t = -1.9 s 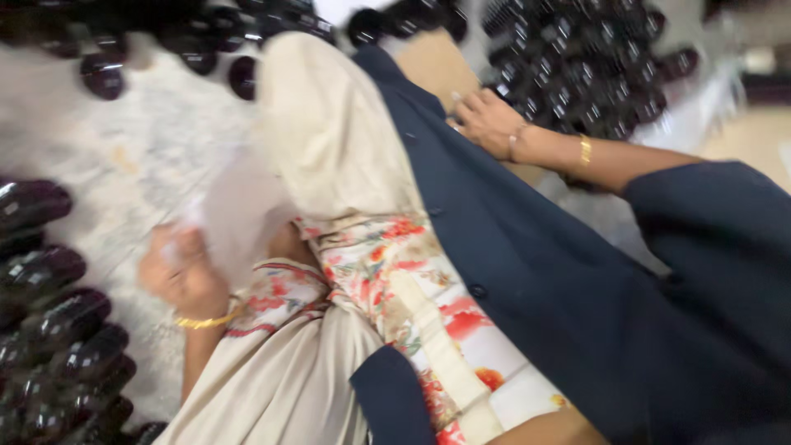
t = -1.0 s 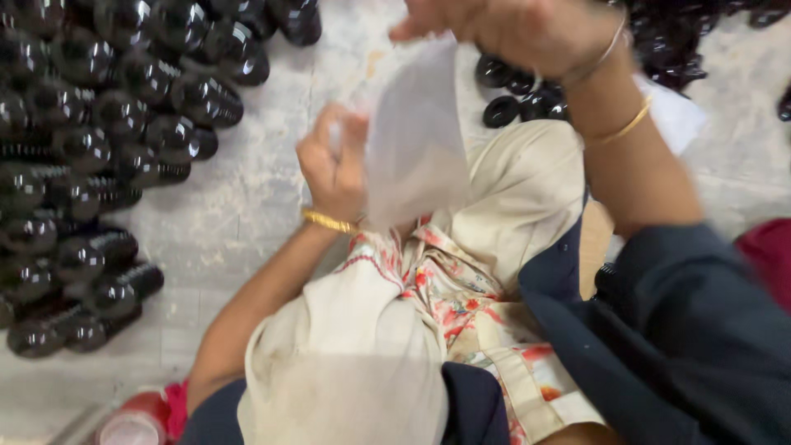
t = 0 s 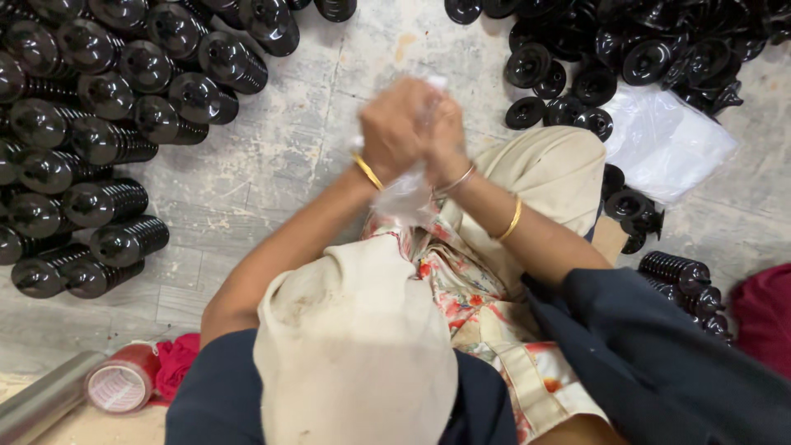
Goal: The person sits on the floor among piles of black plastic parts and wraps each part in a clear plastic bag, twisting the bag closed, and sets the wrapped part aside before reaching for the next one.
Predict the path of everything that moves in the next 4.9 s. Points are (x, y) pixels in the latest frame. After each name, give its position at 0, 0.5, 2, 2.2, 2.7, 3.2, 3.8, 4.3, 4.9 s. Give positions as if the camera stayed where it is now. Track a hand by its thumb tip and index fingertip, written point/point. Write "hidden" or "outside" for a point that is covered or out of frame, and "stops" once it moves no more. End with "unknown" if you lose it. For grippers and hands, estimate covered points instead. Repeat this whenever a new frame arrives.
bunch of clear plastic bags: (405, 167) (455, 130) (439, 136) (443, 141) (435, 139) (422, 159) (446, 195) (409, 150) (408, 160)
stack of black plastic discs: (269, 25) (281, 26) (352, 92) stops
clear plastic bag: hidden hidden hidden hidden hidden hidden (405, 181) (375, 128) (379, 139)
left hand: (439, 87)/(428, 94) (280, 3)/outside (424, 84)/(407, 93) (429, 94)/(418, 92) (430, 88)/(414, 99) (406, 109)/(407, 119) (361, 156)/(353, 138) (339, 100)/(333, 103) (344, 103)/(346, 101)
right hand: (430, 87)/(414, 98) (465, 91)/(457, 79) (457, 72)/(462, 71) (452, 81)/(474, 68) (461, 72)/(467, 75) (442, 83)/(434, 95) (434, 151)/(447, 148) (374, 75)/(376, 70) (380, 95)/(389, 98)

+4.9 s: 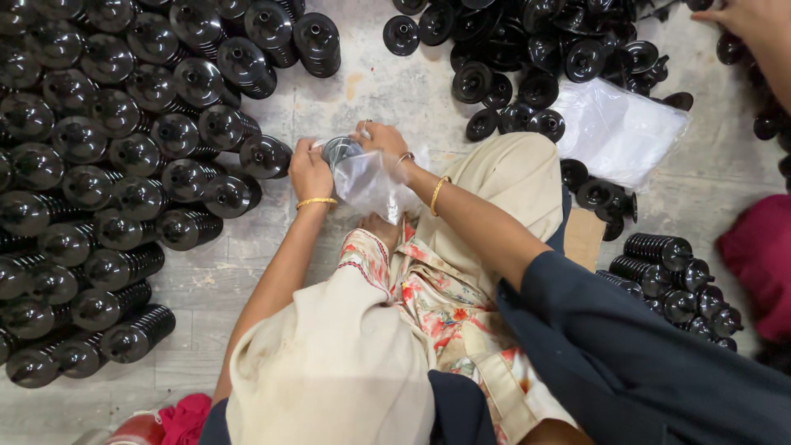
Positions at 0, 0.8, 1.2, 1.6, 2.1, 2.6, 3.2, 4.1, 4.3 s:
bunch of clear plastic bags: (386, 188) (390, 194) (415, 130) (487, 68) (451, 107) (444, 158) (513, 101) (449, 242) (440, 235)
stack of black plastic discs: (342, 159) (350, 171) (375, 193) (377, 153) (428, 213) (403, 220) (384, 184) (405, 184) (414, 142)
clear plastic bag: (355, 173) (358, 183) (376, 189) (378, 154) (424, 208) (416, 232) (388, 179) (406, 184) (409, 132)
left hand: (315, 146)/(316, 143) (321, 143)/(324, 144) (359, 167)/(362, 165) (351, 167)/(359, 121) (388, 213)/(401, 206) (363, 230)/(374, 225) (355, 187)/(361, 173) (410, 177)/(418, 159) (399, 168)/(407, 147)
right hand: (347, 132)/(357, 133) (356, 136)/(360, 147) (394, 151)/(397, 148) (429, 143)/(413, 141) (436, 176)/(428, 172) (471, 210)/(482, 212) (455, 164)/(427, 152) (426, 163)/(424, 172) (416, 183)/(421, 177)

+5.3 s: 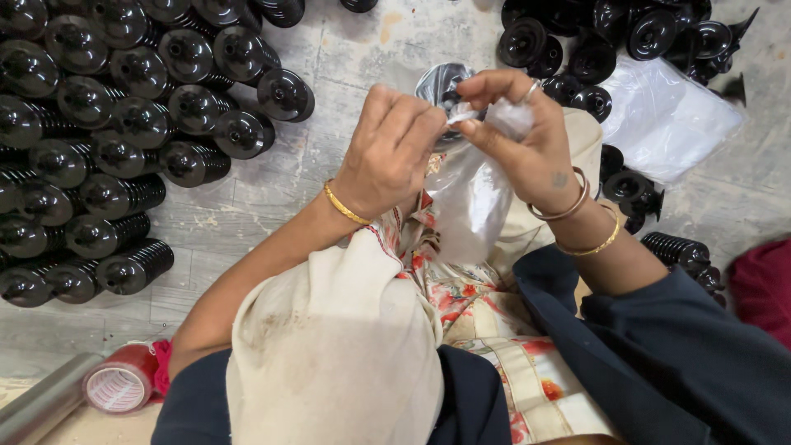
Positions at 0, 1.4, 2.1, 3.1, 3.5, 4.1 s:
bunch of clear plastic bags: (476, 198) (486, 147) (473, 156) (464, 151) (451, 153) (474, 173)
stack of black plastic discs: (444, 96) (467, 71) (456, 90) (431, 82) (437, 79) (426, 89)
clear plastic bag: (441, 99) (472, 76) (457, 92) (433, 82) (437, 79) (422, 87)
left hand: (434, 131)/(441, 113) (461, 117)/(457, 90) (448, 109)/(445, 94) (409, 106)/(423, 91) (434, 118)/(440, 105) (425, 134)/(431, 109)
right hand: (464, 128)/(471, 98) (514, 61)/(520, 58) (483, 88)/(482, 84) (461, 94)/(464, 93) (453, 86)/(460, 87) (455, 119)/(446, 84)

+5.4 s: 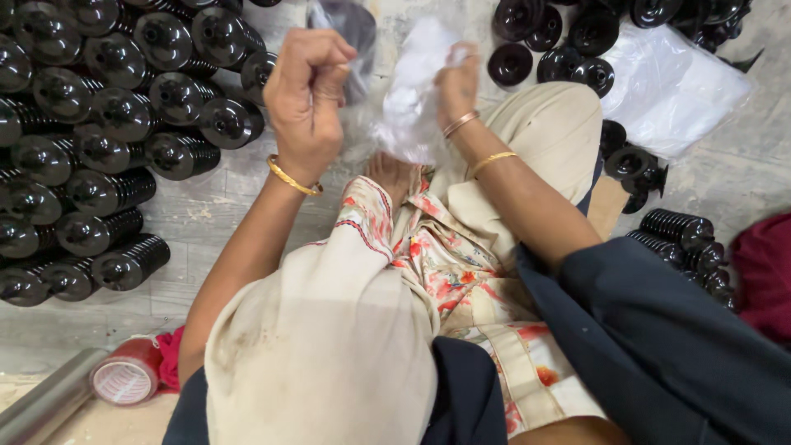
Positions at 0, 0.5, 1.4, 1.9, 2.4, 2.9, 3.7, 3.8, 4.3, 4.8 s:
bunch of clear plastic bags: (414, 96) (393, 145) (416, 165) stops
stack of black plastic discs: (345, 47) (366, 87) (389, 123) (395, 128) (261, 77) (373, 89) (402, 151) (406, 131) (415, 90) (415, 85)
clear plastic bag: (342, 44) (365, 84) (391, 121) (395, 122) (264, 80) (376, 91) (402, 148) (406, 129) (415, 90) (415, 85)
left hand: (341, 57)/(338, 61) (345, 64)/(340, 68) (370, 123)/(368, 120) (348, 98)/(345, 95) (319, 75)/(318, 74) (321, 74)/(319, 74) (400, 106)/(406, 91) (396, 97)/(397, 87) (410, 110)/(412, 93) (413, 129)/(421, 100)
right hand: (441, 72)/(452, 39) (410, 160)/(395, 144) (416, 116)/(402, 96) (425, 107)/(426, 99) (411, 141)/(419, 71) (439, 95)/(424, 90) (432, 98)/(432, 115) (423, 94)/(428, 111) (427, 106)/(434, 112) (432, 123)/(434, 101)

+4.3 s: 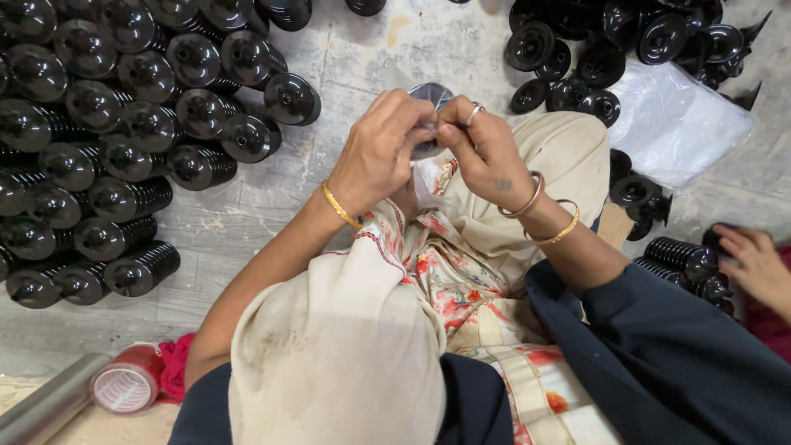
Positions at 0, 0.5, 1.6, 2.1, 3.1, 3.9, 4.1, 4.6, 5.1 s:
stack of black plastic discs: (429, 114) (429, 109) (428, 118) (415, 134) (426, 173) (417, 111) (422, 130) hidden hidden
clear plastic bag: (429, 114) (429, 109) (428, 116) (418, 132) (423, 173) (417, 111) (425, 127) hidden hidden
left hand: (423, 132)/(426, 117) (425, 150)/(434, 124) (408, 151)/(429, 123) (440, 173)/(456, 153) (424, 149)/(439, 136) (421, 147)/(427, 137) (417, 149)/(420, 126) (413, 132)/(401, 121) (356, 118)/(347, 113)
right hand: (439, 129)/(446, 134) (443, 145)/(447, 125) (460, 119)/(458, 112) (444, 116)/(447, 116) (451, 147)/(451, 100) (442, 140)/(439, 125) (462, 130)/(464, 124) unknown

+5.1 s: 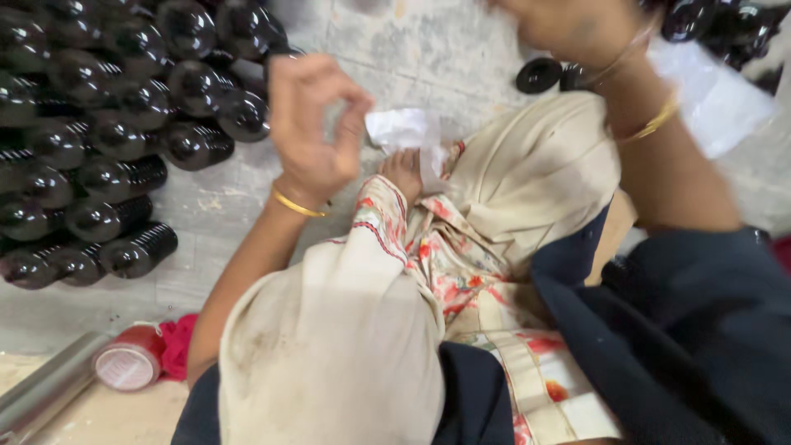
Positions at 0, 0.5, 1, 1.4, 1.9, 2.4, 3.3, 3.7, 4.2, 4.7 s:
bunch of clear plastic bags: (405, 133) (413, 134) (409, 134) (415, 138) (422, 152) stops
clear plastic bag: hidden hidden hidden hidden (409, 92) (411, 91) (426, 125) (423, 154) (398, 172) (328, 97)
left hand: (361, 97)/(352, 92) (391, 120)/(379, 109) (374, 118)/(369, 119) (398, 109)/(384, 109) (387, 93)/(385, 94) (369, 96)/(345, 69) (421, 100)/(412, 94) (429, 132)/(417, 126) (327, 148)/(318, 132) (280, 81)/(273, 69)

